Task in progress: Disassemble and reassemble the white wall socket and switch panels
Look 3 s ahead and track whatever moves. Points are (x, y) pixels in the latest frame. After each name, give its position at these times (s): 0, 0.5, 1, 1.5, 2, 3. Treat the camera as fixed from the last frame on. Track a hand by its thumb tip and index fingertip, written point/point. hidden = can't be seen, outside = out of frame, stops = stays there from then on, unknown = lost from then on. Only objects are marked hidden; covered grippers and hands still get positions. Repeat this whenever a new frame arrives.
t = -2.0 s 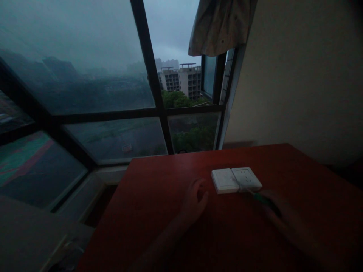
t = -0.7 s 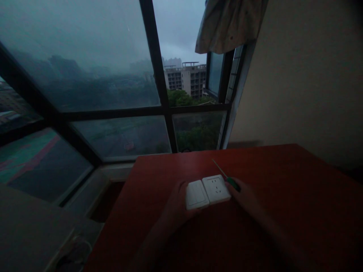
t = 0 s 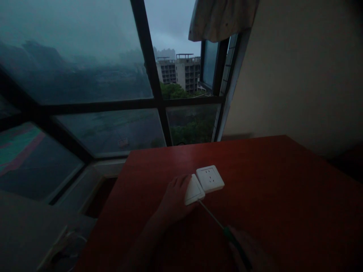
green-handled screwdriver: (224, 201) (227, 228) (221, 228) (222, 227) (224, 230) (223, 220)
left hand: (197, 203)/(193, 177) (198, 202)/(193, 176) (196, 197)/(192, 174) (196, 197)/(191, 173) (194, 200)/(190, 175) (202, 210)/(197, 177)

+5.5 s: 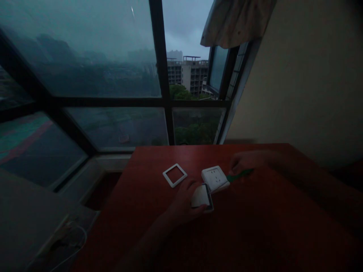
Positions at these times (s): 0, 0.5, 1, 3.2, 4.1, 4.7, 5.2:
green-handled screwdriver: (231, 178) (234, 190) (239, 200) (231, 207) (236, 211) (241, 201) (238, 195)
white switch rocker cover: (204, 195) (204, 194) (205, 197) (177, 180) stops
pair of white switch rocker covers: (197, 196) (196, 196) (197, 199) (197, 197) (170, 176) stops
left hand: (205, 209)/(204, 185) (204, 208)/(203, 185) (206, 212)/(205, 187) (199, 211)/(202, 186) (176, 182)/(179, 168) (207, 216)/(205, 186) (208, 218)/(207, 186)
right hand: (235, 176)/(238, 176) (239, 190)/(248, 201) (239, 193)/(241, 203) (232, 203)/(235, 216) (241, 209)/(238, 217) (249, 202)/(242, 205) (247, 195)/(236, 194)

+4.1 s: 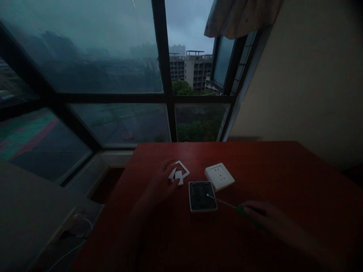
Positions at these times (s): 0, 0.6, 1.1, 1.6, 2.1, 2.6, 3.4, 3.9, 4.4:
green-handled screwdriver: (239, 209) (244, 201) (241, 194) (235, 191) (227, 178) (226, 176) (222, 179) stops
left hand: (178, 180)/(181, 165) (209, 214)/(207, 184) (210, 216)/(209, 184) (210, 216)/(209, 183) (211, 216)/(209, 183) (209, 216)/(209, 183) (209, 215)/(209, 183) (208, 215)/(208, 182) (209, 214)/(206, 182)
right hand: (244, 208)/(240, 215) (253, 202)/(246, 204) (251, 195)/(240, 193) (241, 190)/(233, 192) (224, 164)/(233, 166) (222, 165)/(228, 163) (220, 169)/(228, 170) (223, 171)/(228, 171) (225, 176)/(221, 171)

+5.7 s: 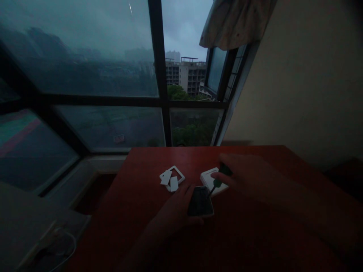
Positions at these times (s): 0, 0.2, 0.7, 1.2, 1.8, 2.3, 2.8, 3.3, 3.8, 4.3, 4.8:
green-handled screwdriver: (218, 181) (218, 183) (219, 180) (218, 182) (218, 183) (218, 183) (218, 183) (218, 183) (219, 183) (242, 185) (251, 201)
left hand: (201, 228)/(197, 186) (201, 225)/(197, 187) (201, 224)/(197, 187) (202, 224)/(198, 188) (202, 223)/(198, 188) (201, 224)/(199, 188) (201, 223)/(199, 187) (201, 224)/(198, 188) (200, 225)/(197, 187) (202, 203)/(206, 195) (204, 196)/(205, 198)
right hand: (219, 175)/(223, 173) (220, 180)/(213, 172) (220, 173)/(223, 168) (217, 172)/(223, 172) (225, 181)/(221, 177) unknown

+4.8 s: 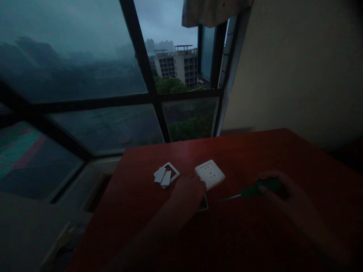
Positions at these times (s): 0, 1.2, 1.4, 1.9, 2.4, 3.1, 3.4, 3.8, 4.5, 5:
green-handled screwdriver: (248, 192) (237, 187) (227, 186) (211, 180) (204, 181) (179, 177) (183, 176) (186, 175) (184, 174) (181, 176)
small dark screw: hidden (142, 206) (138, 207) (133, 208) stops
left hand: (200, 190)/(202, 192) (141, 208)/(143, 206) (137, 211)/(140, 208) (175, 213)/(173, 188) (191, 215)/(185, 185) stops
right hand: (261, 186)/(260, 179) (251, 181)/(251, 176) (240, 179)/(240, 174) (221, 175)/(219, 168) (211, 176)/(208, 169) (177, 181)/(168, 174) (177, 173)/(182, 171) (184, 173)/(179, 160) (176, 174)/(184, 173) (177, 177)/(177, 173)

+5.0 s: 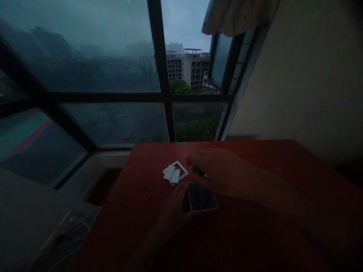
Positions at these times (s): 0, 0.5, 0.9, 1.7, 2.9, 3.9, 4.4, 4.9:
right hand: (193, 174)/(192, 170) (196, 174)/(190, 167) (196, 172)/(192, 165) (195, 167)/(194, 162) (197, 168)/(193, 161) (202, 178)/(189, 166) (202, 177)/(192, 166) (197, 181)/(193, 171)

